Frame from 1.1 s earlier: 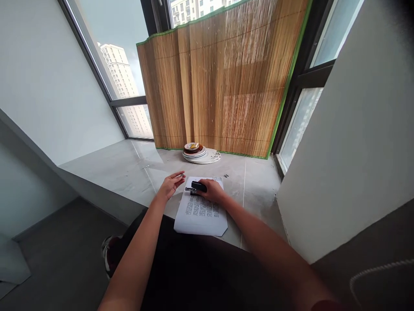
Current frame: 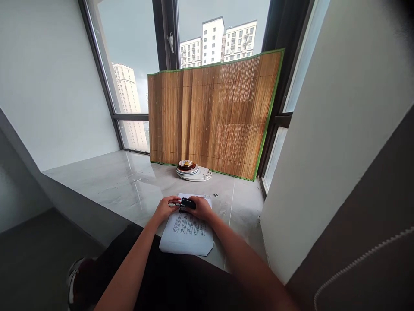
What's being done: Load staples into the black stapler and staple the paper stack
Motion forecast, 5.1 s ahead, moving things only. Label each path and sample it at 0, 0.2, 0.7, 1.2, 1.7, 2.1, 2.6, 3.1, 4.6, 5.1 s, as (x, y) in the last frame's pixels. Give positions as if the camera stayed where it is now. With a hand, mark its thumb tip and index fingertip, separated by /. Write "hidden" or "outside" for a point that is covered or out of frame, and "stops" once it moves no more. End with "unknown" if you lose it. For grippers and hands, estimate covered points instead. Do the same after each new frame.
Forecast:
left hand: (181, 207)/(182, 200) (182, 207)/(182, 201) (182, 209)/(182, 201) (182, 208)/(182, 202) (180, 206)/(182, 203) (177, 196)/(176, 196) (181, 203)/(180, 195) (181, 206)/(182, 199) (177, 204)/(182, 201) (175, 206)/(182, 205)

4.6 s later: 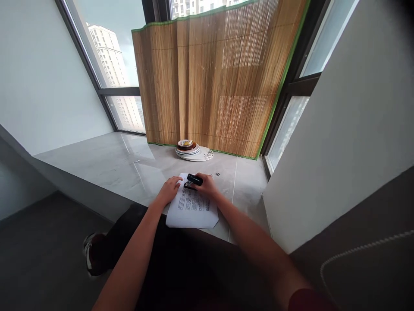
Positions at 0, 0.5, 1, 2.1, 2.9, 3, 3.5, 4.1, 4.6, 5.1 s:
black stapler: (194, 181) (192, 185) (191, 185) (213, 176) (209, 179) (208, 178) (207, 179) (206, 180) (210, 177) (191, 183)
printed paper stack: (193, 204) (193, 204) (193, 204) (190, 204) (193, 213) stops
left hand: (178, 184)/(183, 181) (176, 186)/(183, 185) (179, 188)/(184, 184) (188, 194)/(194, 184) (196, 198)/(204, 188) (196, 198)/(204, 188) (196, 198)/(204, 189) (196, 199)/(204, 189) (195, 198)/(204, 189) (173, 183)/(179, 179)
right hand: (191, 185)/(193, 180) (192, 189)/(194, 186) (189, 189)/(191, 186) (217, 179)/(210, 172) (205, 180)/(202, 176) (206, 179)/(202, 176) (205, 180)/(200, 177) (205, 181)/(200, 179) (214, 180)/(206, 173) (193, 186)/(189, 177)

